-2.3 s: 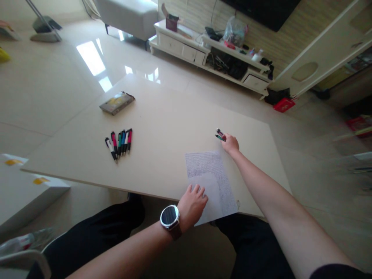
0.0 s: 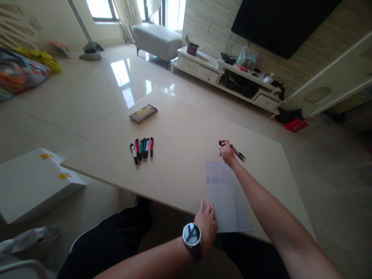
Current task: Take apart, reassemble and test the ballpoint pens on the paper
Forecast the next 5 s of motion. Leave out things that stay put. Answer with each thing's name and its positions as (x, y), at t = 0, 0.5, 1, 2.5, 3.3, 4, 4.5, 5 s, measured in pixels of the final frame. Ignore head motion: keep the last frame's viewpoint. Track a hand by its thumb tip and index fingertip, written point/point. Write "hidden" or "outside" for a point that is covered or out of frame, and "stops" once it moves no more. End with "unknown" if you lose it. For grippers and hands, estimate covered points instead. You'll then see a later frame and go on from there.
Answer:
red ballpoint pen (barrel): (152, 146) (152, 146) (152, 146) (176, 146) (220, 180) (217, 179) (214, 177) (214, 178)
green ballpoint pen: (223, 146) (226, 178) (229, 171) (235, 153) stops
sheet of scribbled paper: (227, 197) (226, 202) (245, 198) stops
black pen grip section: (152, 154) (152, 154) (152, 154) hidden (229, 182) (226, 181) (223, 178) (223, 179)
right hand: (219, 145)/(219, 147) (232, 165)/(230, 171) (234, 158)/(231, 164) (178, 154)/(180, 155) (226, 176)/(225, 187) (225, 179)/(225, 181) (224, 181)/(224, 178) (224, 178)/(222, 181)

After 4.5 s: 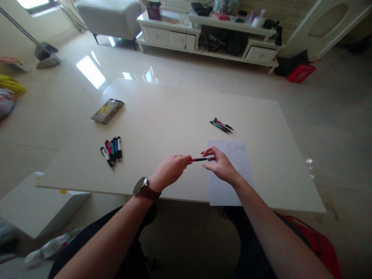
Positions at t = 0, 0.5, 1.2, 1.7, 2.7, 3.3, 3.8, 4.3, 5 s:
red ballpoint pen (barrel): (191, 160) (189, 161) (191, 160) (178, 163) hidden hidden hidden (172, 159) (171, 161)
thin ink refill: hidden hidden (199, 157) (203, 157) (189, 162) stops
black pen grip section: (199, 159) (198, 160) (214, 147) (216, 149) (204, 154) (202, 160) (197, 164) (199, 161) (204, 170)
left hand: (188, 163)/(191, 164) (191, 164)/(191, 164) (194, 163)/(191, 163) (178, 165)/(178, 165) (190, 166)/(190, 170) (181, 169)/(181, 168) (171, 164)/(172, 164) (170, 159)/(172, 160) (186, 171)/(187, 171)
right hand: (201, 162)/(203, 158) (201, 158)/(201, 162) (211, 146)/(212, 147) (211, 147)/(213, 149) (200, 154)/(200, 154) (198, 158)/(200, 162) (195, 165)/(197, 168) (198, 158)/(199, 163) (200, 163)/(201, 170)

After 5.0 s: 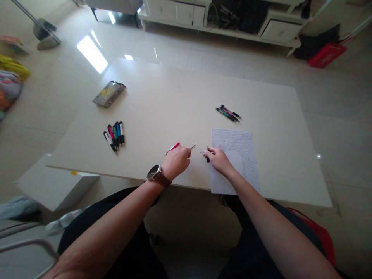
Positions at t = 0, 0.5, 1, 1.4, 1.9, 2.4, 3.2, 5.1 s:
thin ink refill: (192, 147) (192, 147) (192, 147) (192, 147) (192, 147) (192, 147) (184, 148) (188, 152)
black pen grip section: (207, 158) (197, 153) (197, 151) (197, 151) (185, 144) (186, 145) (182, 145) (182, 145)
small metal pen spring: (202, 153) (190, 135) stops
small silver pen tip cone: hidden hidden hidden (202, 151) (205, 148) (202, 149) (189, 143) (189, 143)
left hand: (189, 159)/(190, 159) (195, 157)/(192, 162) (196, 150)/(186, 162) (192, 150)/(191, 160) (184, 147)/(186, 146) (189, 148)/(187, 146) (185, 158)/(186, 160) (213, 202)/(210, 204)
right hand: (204, 152)/(204, 158) (198, 149)/(201, 158) (201, 147)/(202, 151) (199, 151)/(200, 152) (204, 147)/(205, 150) (205, 152)/(201, 151) (196, 126)/(193, 123) unknown

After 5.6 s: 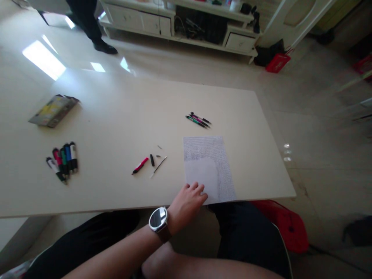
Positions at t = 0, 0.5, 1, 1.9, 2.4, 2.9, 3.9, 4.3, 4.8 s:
red ballpoint pen (barrel): (141, 165) (141, 165) (143, 159) (150, 162) (154, 164) (149, 165) (136, 168) (123, 170) (116, 159)
sheet of scribbled paper: (208, 170) (213, 164) stops
thin ink refill: (159, 166) (159, 166) (159, 166) (161, 164) (164, 157) (169, 148) (138, 163) (131, 166) (127, 151)
left hand: (200, 206)/(204, 201) (204, 197)/(210, 190) (149, 159)/(147, 158) (156, 172)/(156, 173) (158, 167)/(158, 171) (161, 166)/(162, 164) (140, 169)/(143, 163) (131, 169)/(132, 166) (123, 157)/(127, 163)

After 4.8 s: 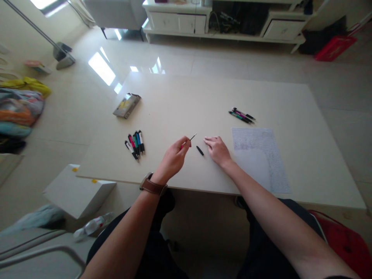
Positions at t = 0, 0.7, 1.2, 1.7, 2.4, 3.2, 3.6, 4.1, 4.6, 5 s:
red ballpoint pen (barrel): (185, 144) (197, 151) (202, 153) (204, 156) (205, 158) (190, 147) (192, 149) (190, 151) (192, 151) (195, 152)
thin ink refill: (192, 138) (205, 145) (211, 149) (212, 152) (212, 155) (196, 138) (199, 140) (197, 142) (199, 143) hidden
black pen grip section: (200, 150) (200, 150) (200, 150) (200, 150) (200, 150) (200, 150) (201, 150) (208, 132) (209, 133) (205, 145)
small metal pen spring: (205, 139) (215, 144) (218, 148) (217, 152) (215, 154) hidden hidden hidden hidden hidden
left hand: (190, 143)/(190, 149) (203, 149)/(202, 155) (208, 153)/(207, 158) (210, 154)/(209, 159) (212, 157)/(210, 163) (198, 147)/(196, 145) (199, 149)/(198, 147) (197, 152)/(196, 150) (199, 152)/(198, 150) (203, 153)/(202, 147)
right hand: (207, 145)/(202, 141) (215, 145)/(215, 143) (219, 150)/(220, 144) (217, 152)/(217, 147) (215, 152)/(216, 148) (216, 156)/(210, 157) (197, 155)/(200, 153) (208, 134)/(202, 135) (207, 137)/(204, 137) (199, 150)/(199, 150)

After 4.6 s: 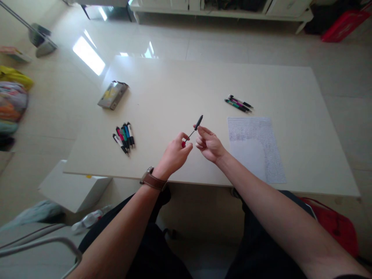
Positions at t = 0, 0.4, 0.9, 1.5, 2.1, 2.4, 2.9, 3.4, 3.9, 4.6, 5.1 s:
red ballpoint pen (barrel): (184, 143) (187, 145) (192, 144) (199, 142) (195, 144) (196, 145) (196, 145) (196, 144) (197, 145) stops
black pen grip section: (199, 122) (196, 136) (205, 138) (210, 135) (204, 140) (203, 142) (202, 143) (201, 143) (200, 143) (200, 145) (204, 145)
left hand: (191, 144)/(190, 142) (195, 144)/(194, 139) (199, 142)/(198, 141) (201, 141)/(202, 145) (200, 147)/(199, 144) (197, 145)/(198, 145) (197, 146)/(197, 145) (197, 146)/(197, 146) (197, 146)/(197, 146) (199, 146)/(199, 147) (201, 148)/(201, 149)
right hand: (198, 127)/(195, 128) (190, 142)/(190, 142) (216, 138)/(213, 136) (213, 137)/(219, 134) (210, 139)/(213, 136) (210, 137)/(210, 135) (212, 133)/(213, 147) (211, 135)/(213, 145) (208, 141)/(212, 145) (209, 138)/(213, 147) (207, 147)/(206, 141)

